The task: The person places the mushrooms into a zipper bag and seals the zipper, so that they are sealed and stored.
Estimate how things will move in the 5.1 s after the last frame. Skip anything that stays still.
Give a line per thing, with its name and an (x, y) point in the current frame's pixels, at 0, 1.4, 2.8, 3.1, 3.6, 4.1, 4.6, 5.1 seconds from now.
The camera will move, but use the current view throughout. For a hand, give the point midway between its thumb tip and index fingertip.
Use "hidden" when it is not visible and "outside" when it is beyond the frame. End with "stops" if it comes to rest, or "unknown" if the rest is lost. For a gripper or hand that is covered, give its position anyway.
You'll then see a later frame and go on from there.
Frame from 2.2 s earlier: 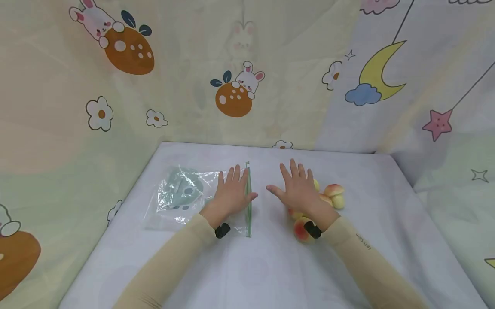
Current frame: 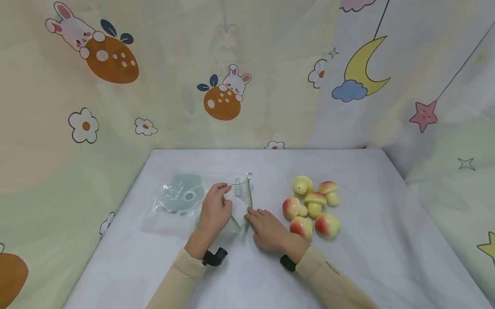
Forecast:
yellow and red toy mushroom: (302, 227) (300, 228) (255, 215) (242, 210) (241, 211) (240, 208) stops
right hand: (251, 225) (303, 229) (254, 216) (243, 211) (241, 211) (240, 209) stops

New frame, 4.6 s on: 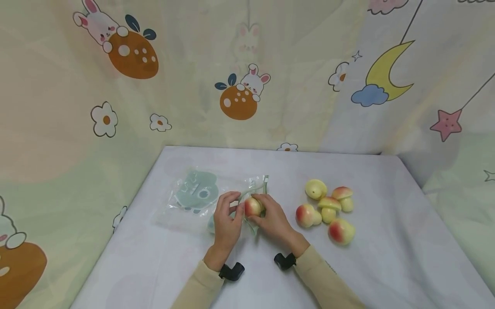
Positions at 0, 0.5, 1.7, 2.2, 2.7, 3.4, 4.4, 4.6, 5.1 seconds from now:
yellow and red toy mushroom: (308, 215) (308, 215) (308, 215) (307, 213) (295, 212) (292, 214) (269, 208) (264, 209) (258, 205)
right hand: (251, 208) (254, 208) (303, 202) (309, 206) (297, 210) (294, 214) (273, 207) (271, 206) (263, 205)

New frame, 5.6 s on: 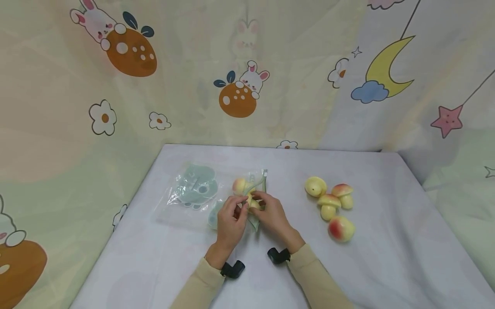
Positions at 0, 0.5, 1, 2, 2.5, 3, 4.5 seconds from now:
yellow and red toy mushroom: (341, 228) (341, 228) (341, 228) (342, 228) (342, 231) (329, 234) (262, 206)
right hand: (252, 202) (257, 203) (282, 208) (344, 220) (342, 230) (327, 233) (262, 206)

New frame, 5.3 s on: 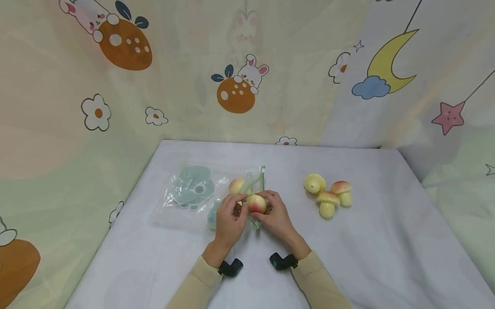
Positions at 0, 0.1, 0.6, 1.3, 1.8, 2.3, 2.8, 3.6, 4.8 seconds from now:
yellow and red toy mushroom: (328, 203) (328, 203) (328, 203) (328, 203) (327, 200) (326, 203) (322, 205) (283, 205) (253, 201)
right hand: (256, 206) (255, 206) (256, 205) (286, 198) (330, 198) (329, 202) (327, 205) (288, 204) (255, 201)

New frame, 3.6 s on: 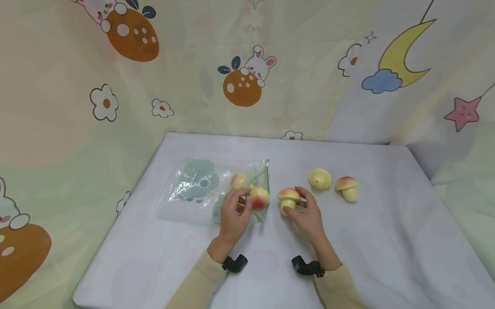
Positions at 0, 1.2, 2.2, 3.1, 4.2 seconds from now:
yellow and red toy mushroom: (288, 200) (258, 195) (257, 200) stops
right hand: (293, 199) (260, 195) (264, 194) (355, 180) (362, 188)

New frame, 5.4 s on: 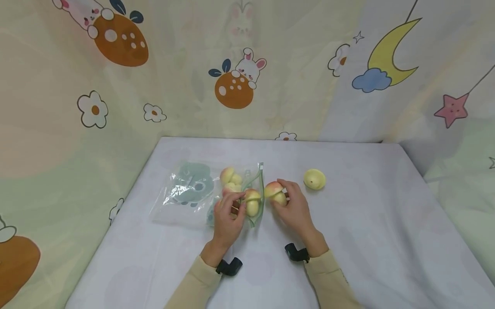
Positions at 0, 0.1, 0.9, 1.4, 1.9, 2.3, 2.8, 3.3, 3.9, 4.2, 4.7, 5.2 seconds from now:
yellow and red toy mushroom: (275, 193) (275, 193) (260, 200) (253, 207) (248, 213) (249, 208) stops
yellow and red toy mushroom: (314, 179) (314, 179) (314, 179) (314, 179) (314, 179) (314, 179) (314, 179) (314, 179) (312, 179) (310, 181) (308, 182) (276, 191)
right hand: (277, 192) (276, 192) (262, 200) (253, 205) (247, 210) (251, 205) (289, 185) (327, 177) (313, 179) (308, 185) (306, 184) (274, 194)

